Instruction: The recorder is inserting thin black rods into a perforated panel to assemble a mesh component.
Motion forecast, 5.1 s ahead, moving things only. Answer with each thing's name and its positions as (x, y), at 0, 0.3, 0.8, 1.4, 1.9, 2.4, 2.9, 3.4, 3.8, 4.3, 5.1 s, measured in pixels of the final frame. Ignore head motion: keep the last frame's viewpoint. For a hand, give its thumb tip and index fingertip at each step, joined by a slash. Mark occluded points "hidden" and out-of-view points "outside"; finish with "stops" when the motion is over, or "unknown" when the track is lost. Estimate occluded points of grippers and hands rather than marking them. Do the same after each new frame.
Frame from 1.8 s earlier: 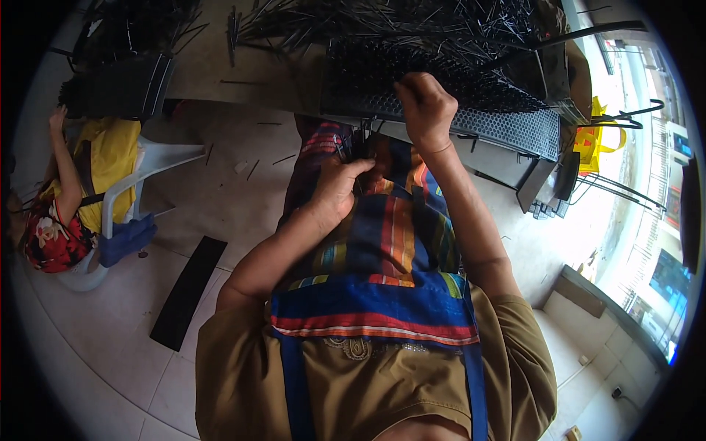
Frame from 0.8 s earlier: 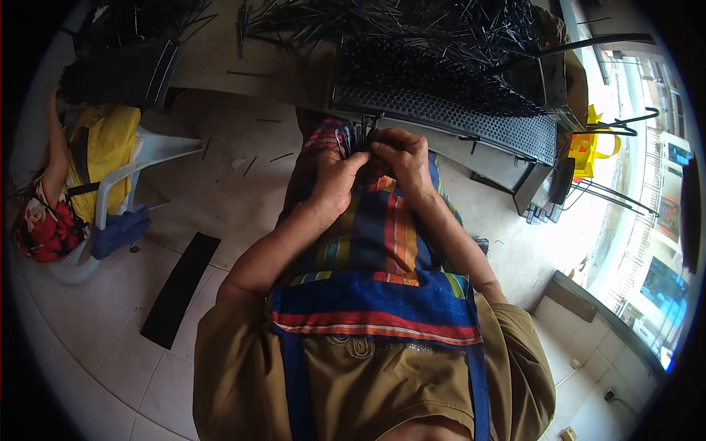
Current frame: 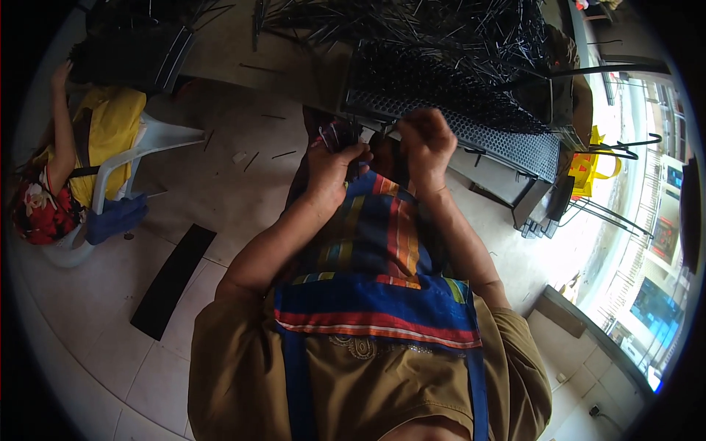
bundle of thin black rods: (343, 141) (340, 135) (340, 136) (339, 138) (343, 137) (343, 138) (348, 138) (352, 137) (355, 137) stops
right hand: (401, 123)/(407, 119) (388, 88)/(393, 83) (370, 91)/(371, 84) (396, 85)/(400, 79) (378, 86)/(380, 77) (398, 93)/(404, 86) (397, 80)/(402, 74) (384, 88)/(385, 81) (388, 111)/(390, 106) (409, 81)/(414, 78) (389, 102)/(387, 91)

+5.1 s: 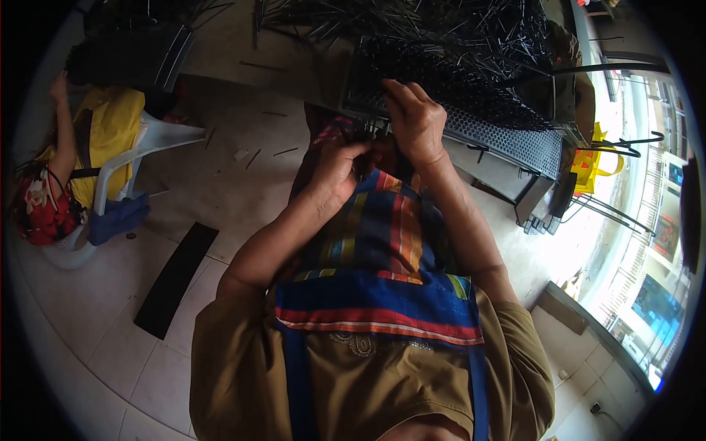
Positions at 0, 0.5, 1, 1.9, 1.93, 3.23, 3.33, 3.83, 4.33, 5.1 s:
bundle of thin black rods: (360, 136) (360, 134) (363, 134) (373, 132) (373, 132) (378, 133) stops
left hand: (370, 143)/(372, 136) (371, 139)/(374, 131) (376, 143)/(375, 137) (379, 140)/(382, 137) (379, 140)/(382, 136) (383, 144)/(388, 139) stops
right hand: (390, 99)/(389, 88) (423, 89)/(428, 84) (416, 85)/(419, 79) (402, 93)/(402, 83) (399, 98)/(399, 88) (405, 89)/(405, 82) (405, 87)/(405, 81) (402, 94)/(402, 83) (435, 97)/(439, 95) (405, 111)/(410, 100)

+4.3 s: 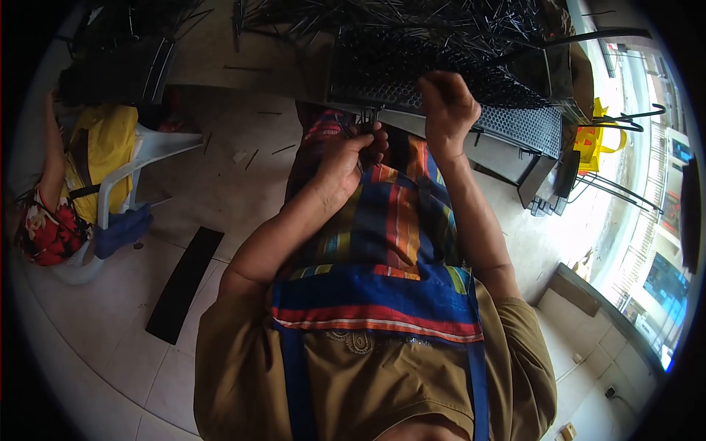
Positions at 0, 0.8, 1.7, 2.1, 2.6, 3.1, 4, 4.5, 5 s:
bundle of thin black rods: (365, 123) (368, 125) (369, 128) (369, 128) (371, 130) (373, 129) (330, 135) stops
left hand: (373, 135)/(379, 128) (377, 134)/(380, 129) (375, 140)/(381, 135) (376, 142)/(382, 136) (378, 144)/(382, 137) (379, 141)/(384, 133) (343, 136)/(343, 128) (344, 134)/(342, 128) (342, 129)/(344, 124)
right hand: (421, 81)/(424, 78) (391, 98)/(395, 87) (421, 75)/(424, 73) (414, 97)/(415, 93) (401, 79)/(403, 76) (406, 91)/(407, 82) (354, 67)/(360, 63) (336, 75)/(338, 66) (368, 89)/(372, 83)

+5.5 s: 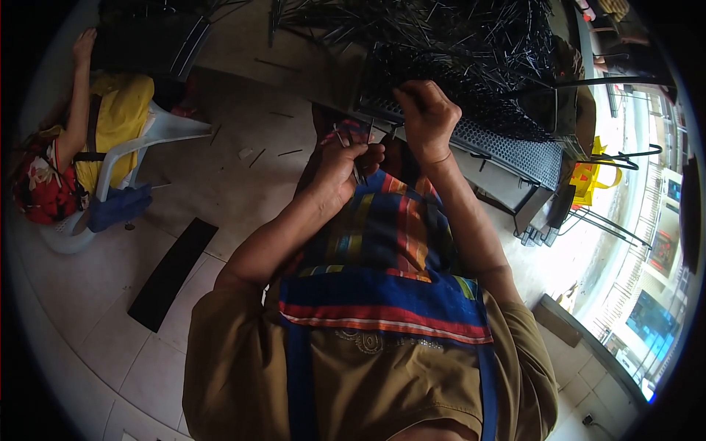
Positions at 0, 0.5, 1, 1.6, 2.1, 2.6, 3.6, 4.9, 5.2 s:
bundle of thin black rods: (354, 143) (365, 142) (365, 143) (361, 144) (360, 138) (364, 140) (369, 138) (381, 141) (374, 139)
left hand: (366, 146)/(369, 140) (370, 144)/(376, 138) (370, 143)/(375, 136) (372, 137)/(375, 135) (365, 148)/(368, 140) (369, 148)/(372, 138) (370, 146)/(375, 141) (381, 142)/(391, 137) (376, 146)/(384, 146)
right hand: (401, 91)/(406, 86) (392, 94)/(391, 89) (387, 90)/(385, 83) (401, 106)/(404, 100) (407, 92)/(410, 86) (393, 105)/(396, 96) (397, 103)/(396, 96) (401, 123)/(402, 116) (424, 96)/(427, 92)

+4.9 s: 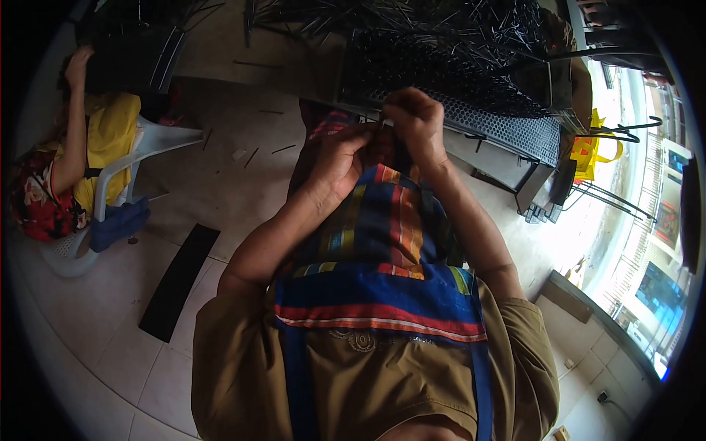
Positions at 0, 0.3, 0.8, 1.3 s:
right hand: (388, 110)/(389, 102) (409, 80)/(412, 75) (390, 88)/(391, 81) (420, 89)/(423, 85)

